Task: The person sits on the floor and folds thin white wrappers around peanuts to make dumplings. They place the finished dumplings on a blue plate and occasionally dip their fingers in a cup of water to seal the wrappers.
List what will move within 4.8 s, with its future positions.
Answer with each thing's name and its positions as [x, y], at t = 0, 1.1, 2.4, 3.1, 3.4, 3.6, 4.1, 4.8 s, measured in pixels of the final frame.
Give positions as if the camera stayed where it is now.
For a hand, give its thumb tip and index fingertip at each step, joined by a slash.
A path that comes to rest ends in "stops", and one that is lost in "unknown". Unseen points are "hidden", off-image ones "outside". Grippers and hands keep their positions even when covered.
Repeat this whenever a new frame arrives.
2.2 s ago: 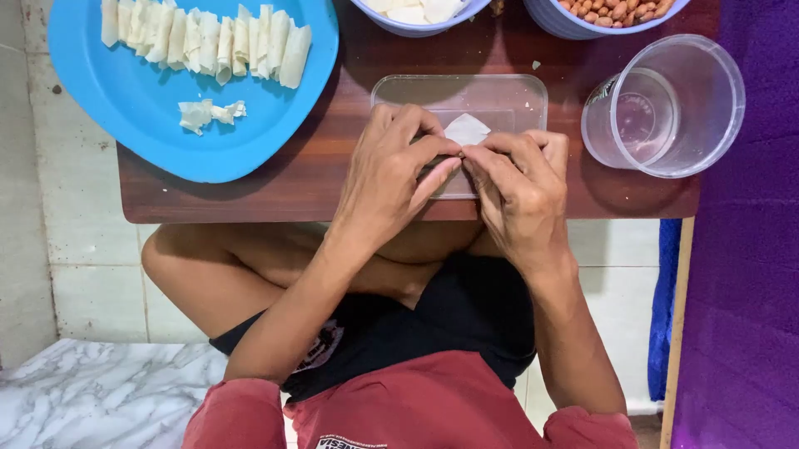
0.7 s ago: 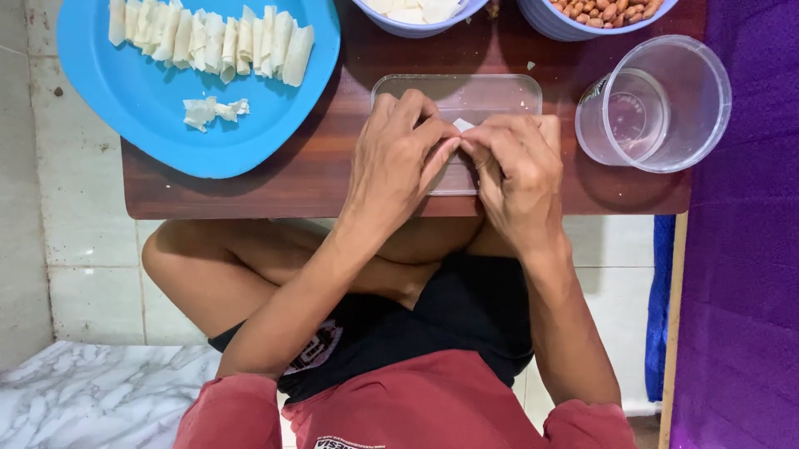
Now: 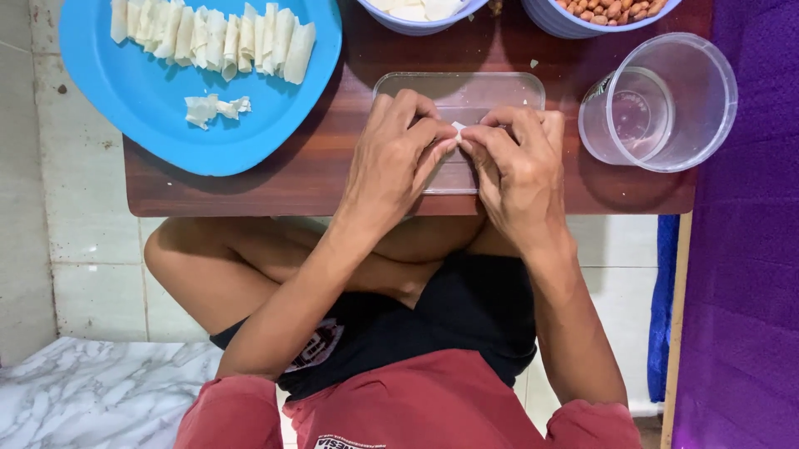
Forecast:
thin white dumpling wrapper: [458, 130] [442, 133] [440, 131] [447, 139] [438, 127] [436, 128] [442, 129] [440, 119]
left hand: [455, 139]/[451, 141] [442, 147]/[436, 139] [440, 146]/[427, 131] [440, 149]/[445, 133] [434, 142]/[438, 127] [435, 144]/[433, 133] [435, 141]/[441, 129] [437, 136]/[440, 129]
right hand: [461, 133]/[462, 134] [451, 137]/[443, 146] [447, 144]/[439, 139] [454, 143]/[455, 141] [444, 135]/[445, 130] [446, 139]/[450, 128] [447, 138]/[450, 133] [451, 134]/[451, 124]

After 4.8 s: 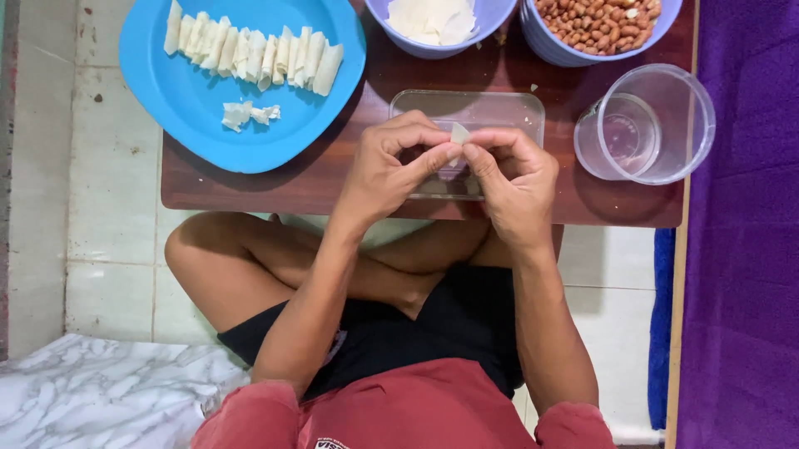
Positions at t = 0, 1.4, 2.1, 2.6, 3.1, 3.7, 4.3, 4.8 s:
thin white dumpling wrapper: [459, 135] [566, 140] [558, 136] [559, 135] [574, 137] [579, 144] [571, 139] [572, 142]
left hand: [457, 150]/[460, 144] [559, 151]/[567, 146] [554, 147]/[559, 148] [553, 146]/[561, 143] [571, 155]/[585, 143] [572, 165]/[582, 161] [575, 152]/[579, 154] [576, 162]/[577, 152]
right hand: [469, 149]/[469, 140] [598, 198]/[583, 143] [563, 186]/[568, 136] [574, 185]/[580, 152] [584, 156]/[590, 154] [593, 150]/[597, 147] [585, 159]/[583, 151] [579, 163]/[585, 144]

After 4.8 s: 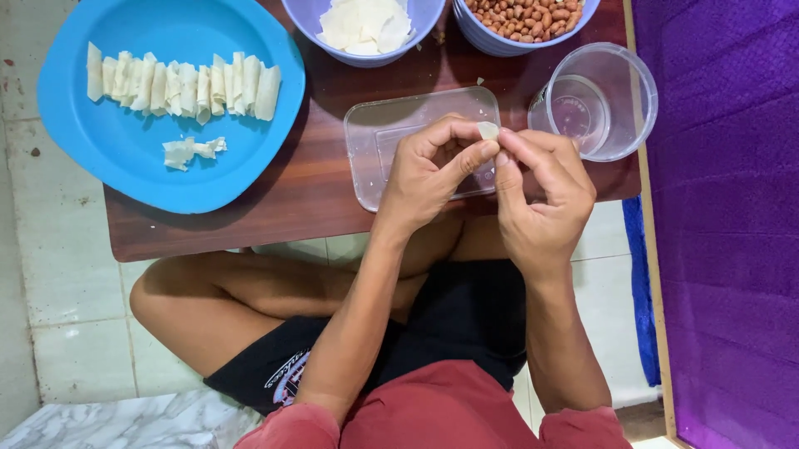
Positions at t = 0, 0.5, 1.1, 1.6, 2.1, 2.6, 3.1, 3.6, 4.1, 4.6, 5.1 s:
thin white dumpling wrapper: [488, 131] [486, 146] [482, 162] [463, 172] [410, 173] [409, 172] [404, 173] [399, 176] [394, 173] [347, 181] [287, 172]
blue plastic plate: [171, 94] [171, 94] [171, 94] [171, 94] [171, 94] [171, 94] [171, 94] [171, 94] [171, 94] [171, 94] [169, 118]
left hand: [497, 149]/[497, 140] [502, 162]/[495, 146] [499, 177]/[494, 157] [456, 181]/[459, 173] [405, 179]/[415, 169] [398, 180]/[401, 174] [399, 182]/[399, 174] [399, 180]/[399, 173] [398, 181]/[398, 172] [347, 192]/[333, 159] [234, 213]/[241, 185]
right hand: [497, 150]/[497, 132] [497, 158]/[494, 144] [494, 172]/[498, 164] [464, 172]/[474, 146] [417, 172]/[420, 171] [407, 176]/[414, 152] [409, 176]/[416, 168] [408, 178]/[406, 171] [406, 176]/[403, 167] [366, 179]/[366, 178] [320, 174]/[301, 161]

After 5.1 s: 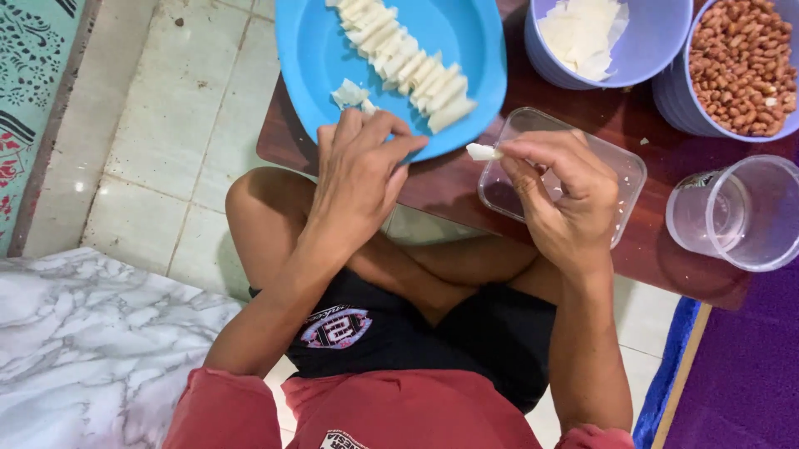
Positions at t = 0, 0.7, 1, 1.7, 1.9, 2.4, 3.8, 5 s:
thin white dumpling wrapper: [484, 152] [391, 69] [391, 61] [412, 62] [412, 62] hidden hidden hidden
blue plastic plate: [391, 52] [409, 90] [409, 90] [418, 93] [416, 88] [400, 57] stops
purple bowl of wrappers: [607, 30] [607, 30] [607, 30] [607, 30] [607, 30] [603, 66] [616, 72] [600, 52]
left hand: [402, 164]/[426, 143] [380, 79]/[382, 67] [378, 73]/[379, 68] [496, 184]/[514, 165] [495, 175]/[505, 157] [502, 122]/[501, 119] [605, 85]/[575, 93] [572, 78]/[550, 92]
right hand: [504, 166]/[505, 148] [406, 72]/[403, 66] [417, 68]/[403, 61] [579, 157]/[576, 130] [608, 132]/[618, 94] [573, 146]/[574, 132] [575, 171]/[602, 133] [564, 88]/[572, 43]

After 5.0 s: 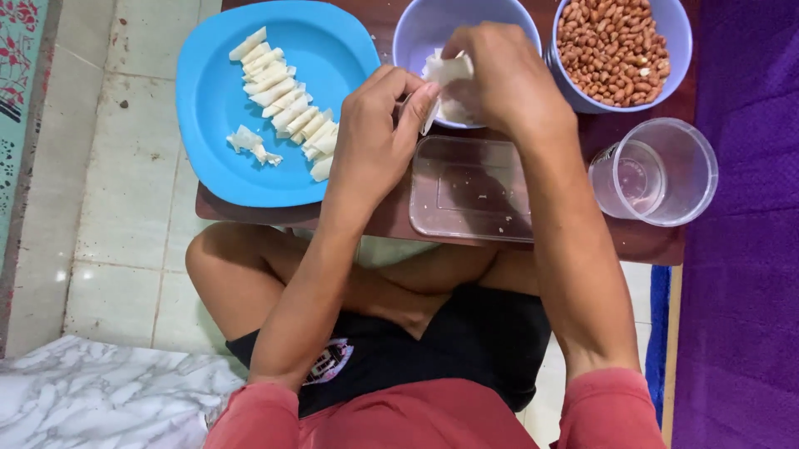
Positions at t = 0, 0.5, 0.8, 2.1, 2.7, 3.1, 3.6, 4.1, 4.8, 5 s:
thin white dumpling wrapper: [431, 114] [432, 113] [430, 112] [486, 152] [483, 180] [458, 175] [475, 187] [481, 185] stops
white wrapper sheets: [452, 69] [472, 42] [465, 28] [459, 54] stops
left hand: [435, 91]/[425, 107] [435, 90]/[427, 110] [434, 89]/[425, 111] [480, 152]/[489, 142] [475, 161]/[471, 184] [461, 149]/[461, 179] [479, 165]/[483, 168] [474, 180]/[476, 129] [482, 177]/[486, 176] [480, 178]/[486, 178]
right hand: [460, 95]/[456, 55] [464, 58]/[476, 31] [473, 23]/[486, 23] [494, 151]/[497, 130] [492, 187]/[505, 155] [514, 185]/[517, 181] [488, 178]/[496, 176] [496, 177]/[499, 168] [491, 173]/[493, 167] [489, 177]/[493, 166]

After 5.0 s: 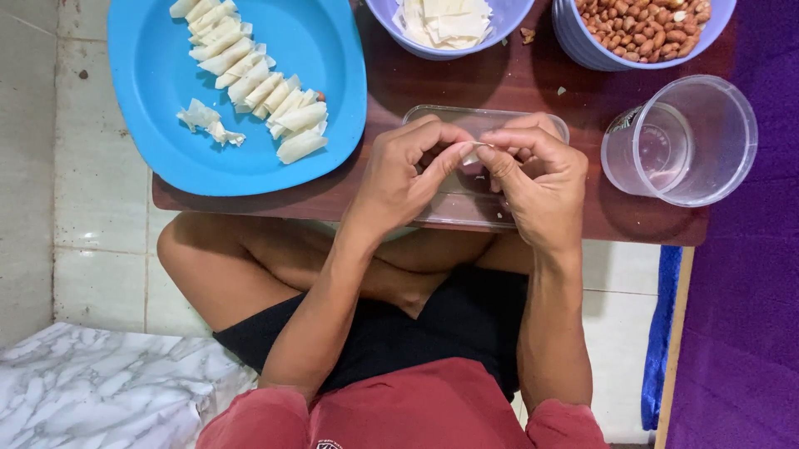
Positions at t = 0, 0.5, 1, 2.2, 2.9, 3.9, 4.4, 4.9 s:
thin white dumpling wrapper: [473, 152] [478, 167] [477, 149] [441, 139] hidden hidden [279, 171] [279, 171]
left hand: [469, 148]/[476, 147] [474, 155]/[484, 170] [471, 137]/[471, 150] [430, 132]/[431, 134] [152, 108]/[156, 83] [206, 165]/[222, 124] [217, 122]/[205, 70] [243, 121]/[230, 72]
right hand: [481, 146]/[485, 133] [478, 169]/[486, 166] [486, 153]/[486, 142] [458, 172]/[464, 170] [233, 125]/[212, 112] [274, 149]/[245, 150] [318, 138]/[291, 122] [347, 139]/[325, 131]

